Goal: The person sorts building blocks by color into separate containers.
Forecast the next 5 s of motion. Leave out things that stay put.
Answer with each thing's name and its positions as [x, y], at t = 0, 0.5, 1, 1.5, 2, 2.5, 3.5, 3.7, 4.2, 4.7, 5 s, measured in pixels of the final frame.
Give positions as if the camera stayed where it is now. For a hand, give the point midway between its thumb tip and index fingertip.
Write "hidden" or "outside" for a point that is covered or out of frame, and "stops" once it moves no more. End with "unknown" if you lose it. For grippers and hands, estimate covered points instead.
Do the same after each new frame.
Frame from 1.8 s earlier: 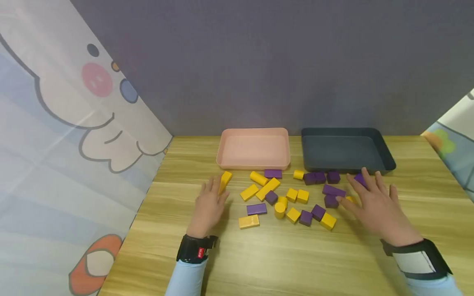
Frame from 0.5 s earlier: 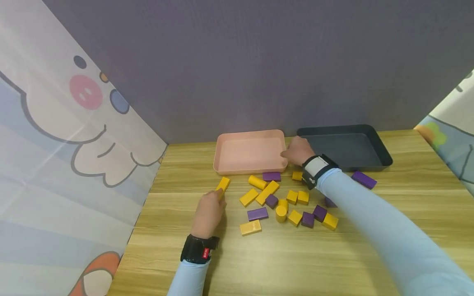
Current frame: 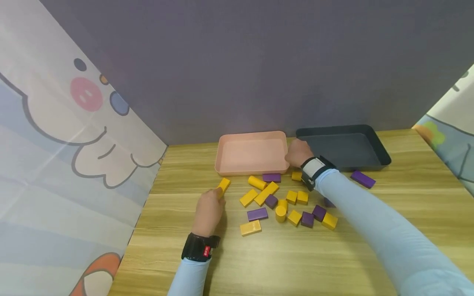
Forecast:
yellow rectangular block: [223, 187] [223, 188] [201, 178] [234, 148] [243, 149] stops
short yellow rectangular block: [249, 197] [249, 197] [249, 197] [249, 197] [249, 197] [249, 197] [249, 197] [250, 200] [250, 199] [248, 200] [243, 189]
left hand: [221, 199] [218, 200] [200, 191] [230, 156] [241, 159] [240, 159] [251, 190] [252, 199] [254, 207] [248, 208] [240, 197]

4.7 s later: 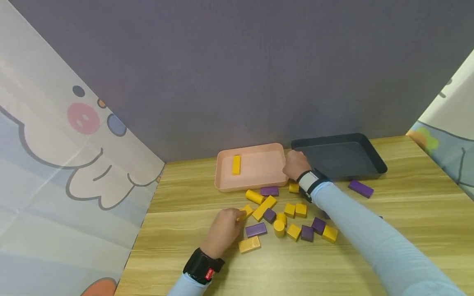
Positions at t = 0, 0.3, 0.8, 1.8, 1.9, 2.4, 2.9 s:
short yellow rectangular block: [244, 213] [238, 203] [238, 158] [250, 160] stops
left hand: [244, 222] [236, 210] [238, 163] [247, 165] [247, 165] [254, 156] [279, 192]

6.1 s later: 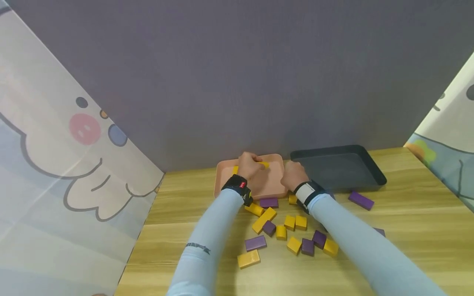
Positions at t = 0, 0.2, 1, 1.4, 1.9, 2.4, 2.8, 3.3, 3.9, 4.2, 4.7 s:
yellow cylinder: [255, 209] [255, 209] [255, 209] [255, 209] [255, 209] [255, 209] [253, 209] [251, 210] [248, 211] [232, 174] [219, 160]
left hand: [264, 165] [265, 166] [264, 168] [257, 162] [250, 170] [263, 204] [259, 215] [256, 219] [251, 215] [236, 177] [223, 161]

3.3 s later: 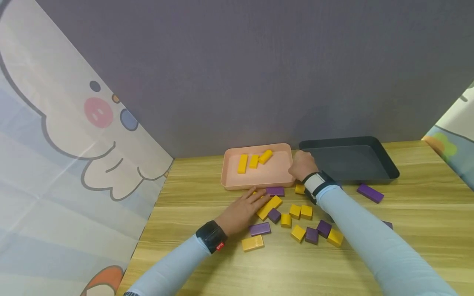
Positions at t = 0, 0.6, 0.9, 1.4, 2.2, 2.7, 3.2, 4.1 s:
yellow cylinder: [257, 199] [254, 200] [239, 163] [227, 148] [233, 153] stops
left hand: [262, 208] [257, 204] [243, 166] [231, 149] [234, 152] [234, 153] [235, 148] [273, 208]

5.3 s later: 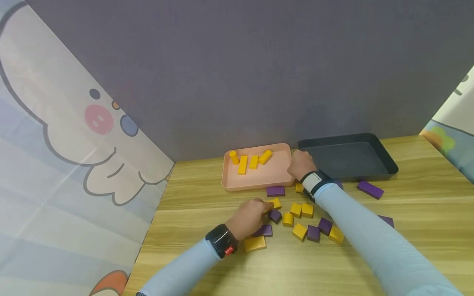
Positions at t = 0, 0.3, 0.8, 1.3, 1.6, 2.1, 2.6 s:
long yellow rectangular block: [273, 205] [272, 193] [266, 147] [277, 155] [278, 158] [278, 162] [278, 164]
left hand: [271, 215] [268, 200] [267, 150] [278, 162] [278, 169] [279, 170] [265, 156]

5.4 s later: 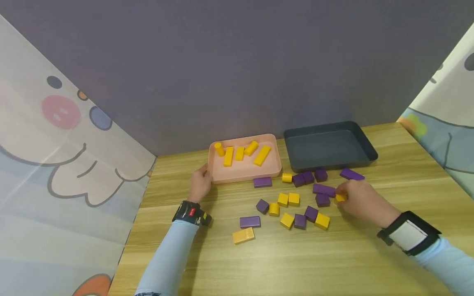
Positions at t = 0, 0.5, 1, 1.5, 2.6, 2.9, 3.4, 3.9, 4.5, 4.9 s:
short yellow cylinder: [341, 197] [316, 162] [270, 152] [269, 156] stops
short yellow cylinder: [287, 178] [287, 178] [287, 178] [287, 178] [287, 178] [287, 178] [287, 178] [285, 177] [284, 180] [276, 175]
right hand: [341, 203] [317, 165] [271, 153] [269, 158] [270, 157] [275, 149] [283, 170] [283, 180] [286, 185] [274, 178]

